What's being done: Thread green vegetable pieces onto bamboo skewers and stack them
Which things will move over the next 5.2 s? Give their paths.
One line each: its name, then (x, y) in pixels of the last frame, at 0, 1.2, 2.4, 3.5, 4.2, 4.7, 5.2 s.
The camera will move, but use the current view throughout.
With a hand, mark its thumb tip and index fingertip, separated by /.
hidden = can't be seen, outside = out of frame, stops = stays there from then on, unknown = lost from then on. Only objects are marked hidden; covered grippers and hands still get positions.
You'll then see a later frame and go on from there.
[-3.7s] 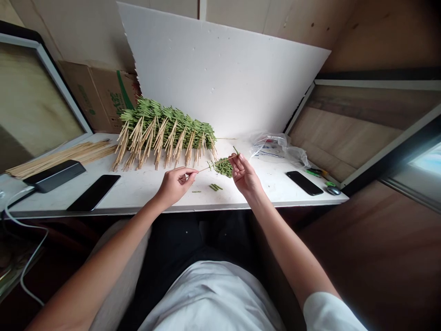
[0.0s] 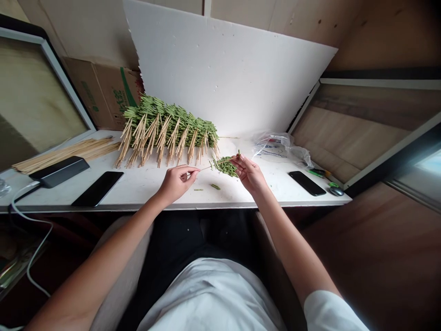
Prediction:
green vegetable piece: (238, 154) (237, 154) (221, 165) hidden hidden hidden hidden
green vegetable piece: (215, 186) (215, 186) (215, 186) (222, 174) (235, 156) stops
right hand: (240, 155)/(236, 157) (238, 155)/(237, 156) (223, 165)/(223, 165) (219, 175)/(221, 174) (236, 157)/(234, 159) stops

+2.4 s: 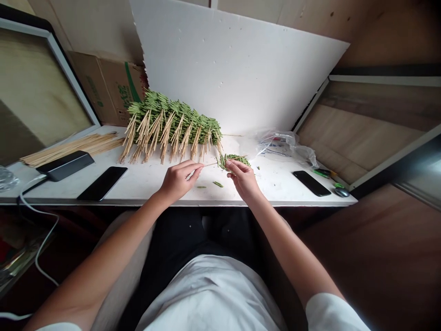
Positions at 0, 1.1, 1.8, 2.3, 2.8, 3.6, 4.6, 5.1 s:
bamboo skewer with green pieces: (216, 164) (211, 157) (213, 163) (212, 163) (213, 164) (216, 166) (215, 162) (209, 158)
green vegetable piece: (218, 184) (226, 172) (240, 153) (240, 153) (238, 155) (223, 165) hidden hidden
left hand: (200, 170)/(205, 167) (195, 165)/(198, 164) (197, 169)/(201, 168) (197, 169)/(201, 168) (196, 169)/(201, 168) (201, 172)/(207, 169) (199, 169)/(203, 168) (193, 165)/(194, 165)
right hand: (227, 163)/(227, 163) (222, 172)/(225, 172) (241, 155)/(238, 157) (240, 156)/(238, 157) (239, 157)/(237, 158) (226, 163)/(226, 163) (218, 169)/(218, 169) (220, 179)/(219, 181)

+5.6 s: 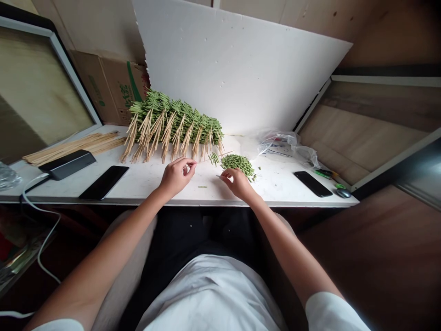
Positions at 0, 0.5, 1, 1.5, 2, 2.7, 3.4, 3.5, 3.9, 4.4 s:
green vegetable piece: (219, 177) (242, 156) (240, 155) (239, 157) (224, 165) hidden hidden hidden hidden hidden
left hand: (195, 165)/(196, 165) (195, 167)/(197, 166) (197, 168)/(200, 168) (197, 169)/(201, 168) (201, 170)/(204, 169) (200, 169)/(203, 169) (199, 168)/(201, 168) (200, 168)/(201, 169) (199, 168)/(201, 168) (195, 167)/(198, 166)
right hand: (219, 177)/(220, 178) (242, 157)/(240, 157) (241, 157)/(240, 158) (239, 158)/(238, 159) (229, 163)/(229, 163) (223, 168)/(223, 168) (222, 169)/(223, 172) (222, 169)/(224, 173) (223, 165)/(225, 168) (231, 162)/(231, 162)

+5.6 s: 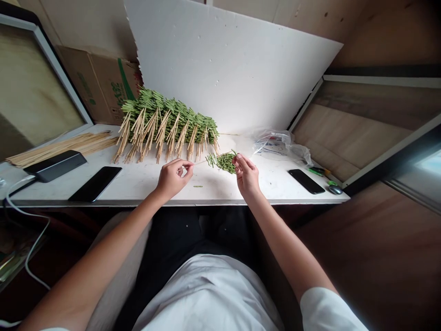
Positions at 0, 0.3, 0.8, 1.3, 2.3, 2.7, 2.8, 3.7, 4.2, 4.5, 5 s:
bamboo skewer with green pieces: (207, 160) (207, 160) (208, 162) (209, 163) (210, 163) (212, 165) (214, 165) (200, 154) (206, 161) (208, 165) (207, 165)
thin green vegetable piece: (198, 187) (198, 187) (198, 187) (198, 187) (198, 187) (198, 187) (198, 187) (204, 172) (224, 161) stops
left hand: (191, 168)/(193, 167) (191, 167)/(193, 166) (192, 169)/(194, 168) (193, 169)/(195, 168) (195, 170)/(197, 170) (197, 172)/(200, 172) (198, 172)/(201, 172) (184, 163)/(186, 162) (189, 167)/(191, 166) (192, 170)/(193, 170) (191, 170)/(194, 170)
right hand: (237, 155)/(237, 155) (235, 157)/(236, 154) (236, 156)/(237, 152) (236, 156)/(235, 154) (235, 156)/(235, 157) (230, 159)/(229, 161) (226, 161)/(226, 163) (204, 174)/(204, 175) (232, 157)/(230, 157) stops

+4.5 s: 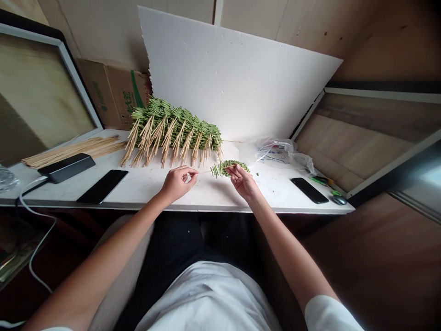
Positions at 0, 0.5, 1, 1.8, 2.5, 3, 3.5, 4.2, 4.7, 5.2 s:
thin green vegetable piece: (229, 169) (229, 169) (229, 170) (238, 163) (239, 161) (242, 162) (240, 163) stops
right hand: (236, 165)/(233, 166) (236, 166)/(233, 166) (234, 167)/(233, 167) (239, 163)/(238, 161) (240, 162)/(239, 160) (240, 163)/(240, 163) (238, 165)/(240, 160) (239, 164)/(240, 161) (238, 164)/(239, 162) (239, 163)/(237, 163)

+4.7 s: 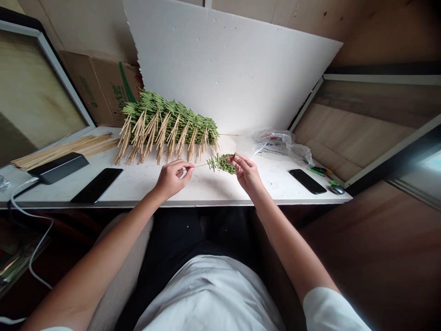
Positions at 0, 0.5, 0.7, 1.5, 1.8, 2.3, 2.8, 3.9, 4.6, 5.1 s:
thin green vegetable piece: (234, 157) (234, 156) (233, 158) (222, 163) hidden hidden hidden hidden hidden hidden
right hand: (234, 157)/(235, 155) (235, 156)/(233, 156) (234, 157)/(233, 157) (226, 161)/(224, 163) (247, 150)/(238, 155) (249, 158)/(246, 156) (236, 166)/(235, 166) (234, 163)/(232, 163) (238, 158)/(237, 158) (237, 160)/(235, 159)

